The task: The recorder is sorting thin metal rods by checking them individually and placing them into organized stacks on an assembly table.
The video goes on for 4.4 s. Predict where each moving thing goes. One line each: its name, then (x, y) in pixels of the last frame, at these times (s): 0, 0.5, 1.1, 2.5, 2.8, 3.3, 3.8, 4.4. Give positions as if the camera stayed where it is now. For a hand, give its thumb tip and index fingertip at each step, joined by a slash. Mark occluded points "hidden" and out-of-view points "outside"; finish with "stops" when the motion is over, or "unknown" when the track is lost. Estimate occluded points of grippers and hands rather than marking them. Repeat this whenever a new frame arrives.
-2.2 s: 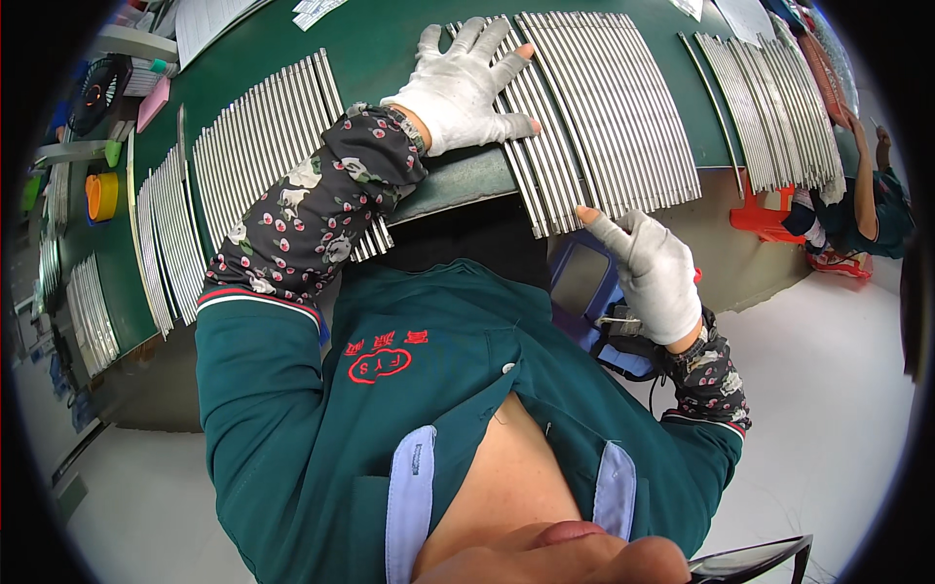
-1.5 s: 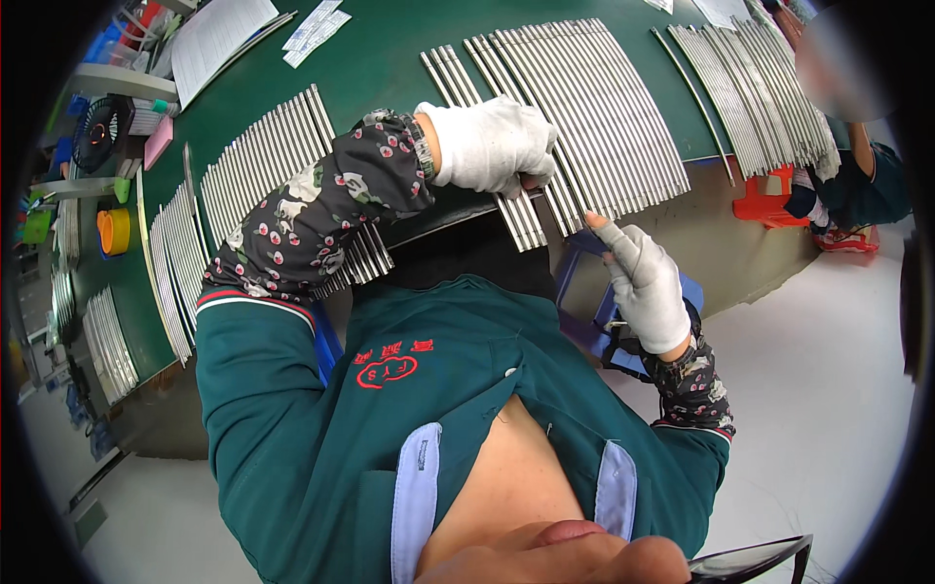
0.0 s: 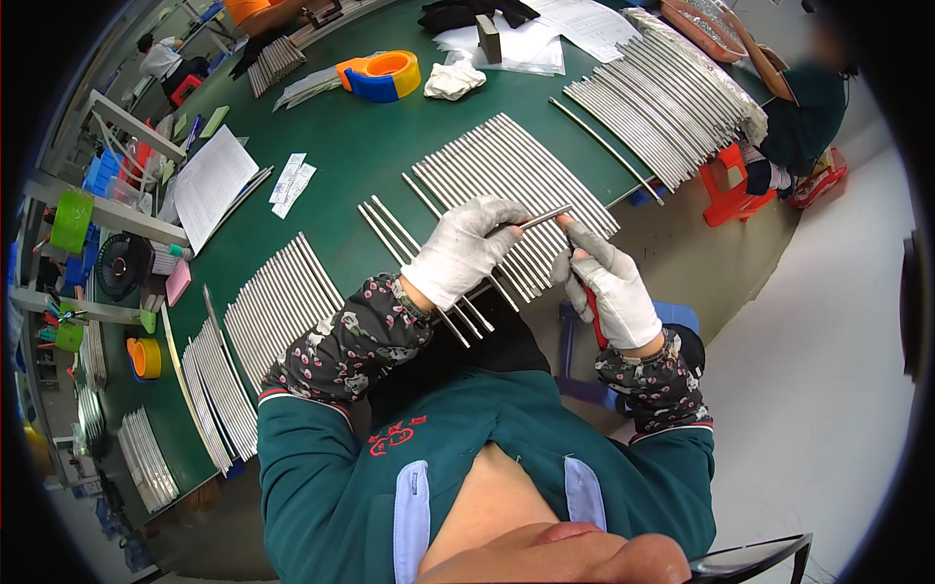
red-handled craft knife: (589, 293) (589, 292) (577, 279) (587, 290) (593, 290) (603, 288) stops
thin metal rod: (500, 237) (501, 242) (509, 247) stops
right hand: (576, 253)/(560, 221) (575, 252)/(557, 221) (563, 248)/(562, 211) (571, 246)/(562, 210) (578, 247)/(565, 213) (582, 247)/(562, 219) stops

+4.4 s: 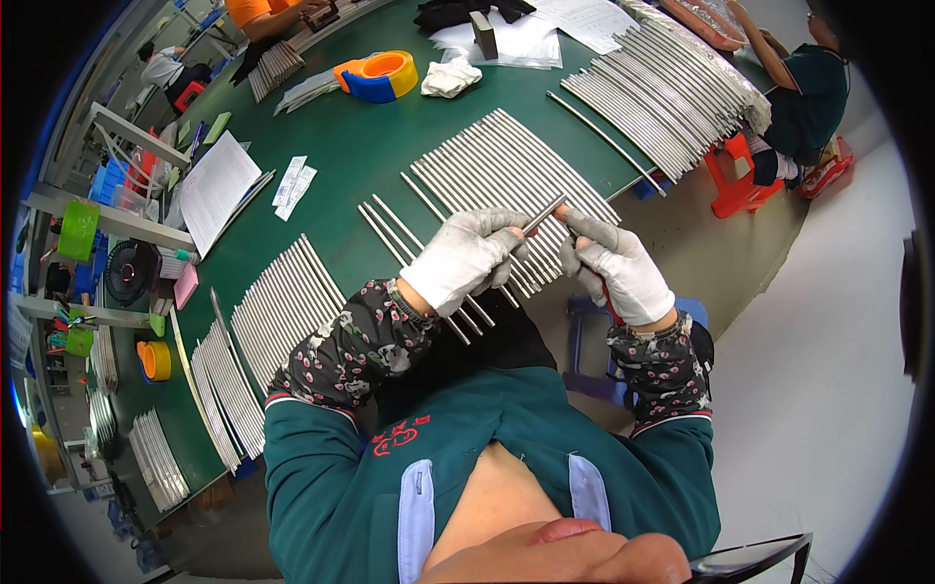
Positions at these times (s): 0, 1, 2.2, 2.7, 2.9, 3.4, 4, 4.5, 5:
red-handled craft knife: (600, 280) (571, 258) (596, 282) (587, 283) (584, 284) (568, 262) (580, 284) stops
right hand: (578, 236)/(555, 212) (554, 239)/(558, 202) (571, 238)/(549, 211) (559, 241)/(549, 209) (558, 246)/(546, 216) (551, 241)/(552, 207) (560, 242)/(547, 205) stops

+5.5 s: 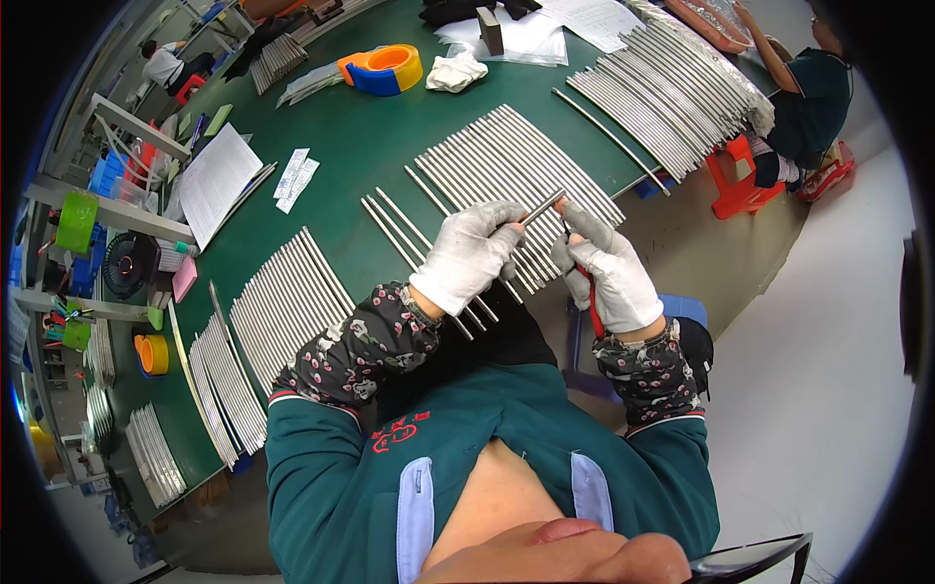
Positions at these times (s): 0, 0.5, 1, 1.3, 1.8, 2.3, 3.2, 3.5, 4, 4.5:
red-handled craft knife: (590, 282) (590, 282) (592, 281) (605, 291) (618, 317) (606, 304) (527, 318) (525, 320) (523, 332) (524, 322)
thin metal rod: (503, 239) (501, 239) (504, 240) (480, 247) (422, 255) (439, 241) (438, 245) (438, 245) (424, 246) hidden
row of thin metal rods: (519, 191) (519, 191) (519, 191) (519, 191) (519, 191) (519, 191) (495, 203) (491, 205) (472, 211) (479, 214)
left hand: (522, 226)/(528, 218) (520, 225)/(526, 218) (521, 224)/(527, 218) (506, 231)/(513, 221) (457, 261)/(475, 250) (465, 279)/(474, 273) (452, 241)/(457, 188) (466, 238)/(470, 182) (404, 290)/(417, 211) (465, 224)/(472, 172)
right hand: (571, 240)/(555, 204) (572, 237)/(554, 205) (575, 238)/(560, 204) (586, 252)/(571, 221) (601, 321)/(598, 307) (580, 308)/(576, 295) (503, 329)/(492, 319) (500, 333)/(490, 325) (500, 347)/(489, 337) (505, 332)/(489, 321)

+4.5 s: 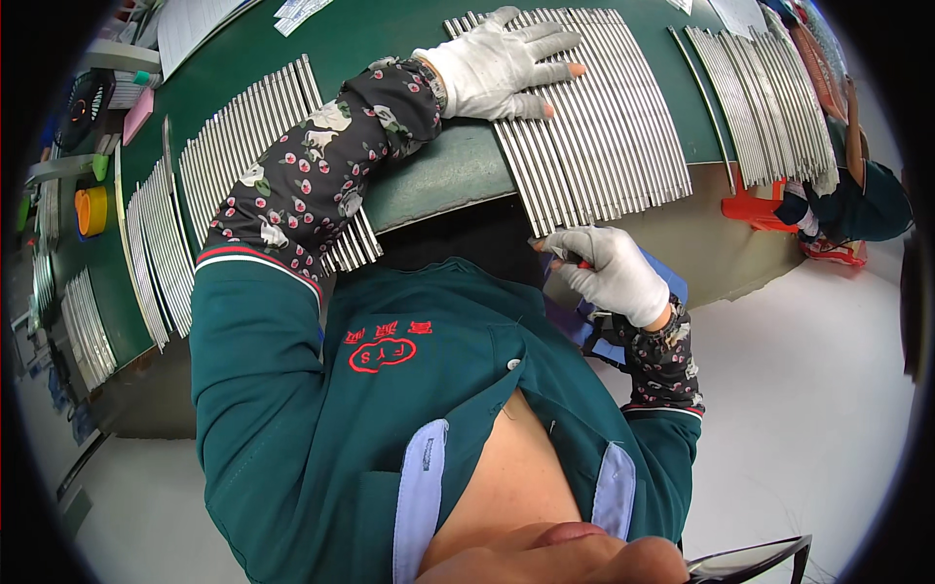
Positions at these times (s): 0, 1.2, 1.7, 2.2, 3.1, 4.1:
red-handled craft knife: (584, 264) (623, 211) (617, 229) (607, 204) (620, 231) (612, 267)
left hand: (549, 116)/(584, 64) (527, 135)/(518, 49) (537, 132)/(527, 48) unknown
right hand: (557, 266)/(542, 246) (595, 228)/(575, 217) (591, 240)/(572, 223) (583, 222)/(568, 208) (584, 239)/(576, 232) (584, 278)/(585, 243)

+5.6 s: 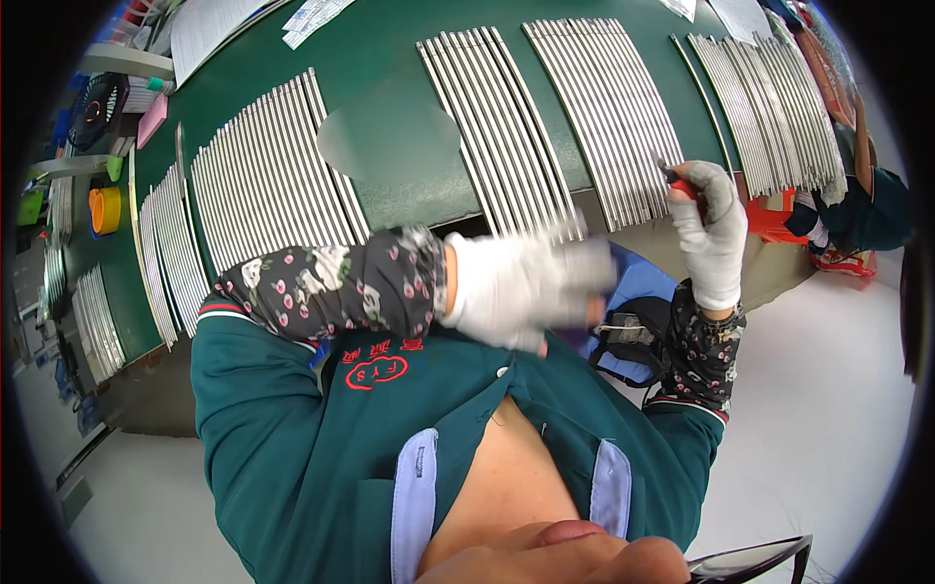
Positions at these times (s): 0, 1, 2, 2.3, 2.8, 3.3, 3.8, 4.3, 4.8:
red-handled craft knife: (682, 188) (724, 208) (672, 160) (697, 158) (718, 172) (711, 171) (643, 134) (658, 130) (669, 92)
row of thin metal rods: (555, 126) (631, 126) (607, 124) (621, 127) (621, 121) (621, 121) (568, 129) stops
row of thin metal rods: (310, 175) (515, 146) (502, 139) (502, 139) (502, 139) (502, 139) (488, 148) (470, 138) (470, 138)
left hand: (537, 338)/(598, 311) (588, 160)/(627, 117) (567, 244)/(613, 190) (601, 144)/(638, 96) (623, 246)/(673, 199) (571, 334)/(628, 315) (494, 118)/(526, 61) (498, 299)/(563, 286) (568, 301)/(620, 268)
right hand: (668, 189)/(679, 172) (704, 188)/(716, 175) (650, 150)/(665, 129) (670, 142)/(669, 128) (711, 136)/(691, 129) (698, 129)/(682, 126) (618, 127)/(641, 123) (628, 116)/(638, 110) (674, 99)/(668, 74)

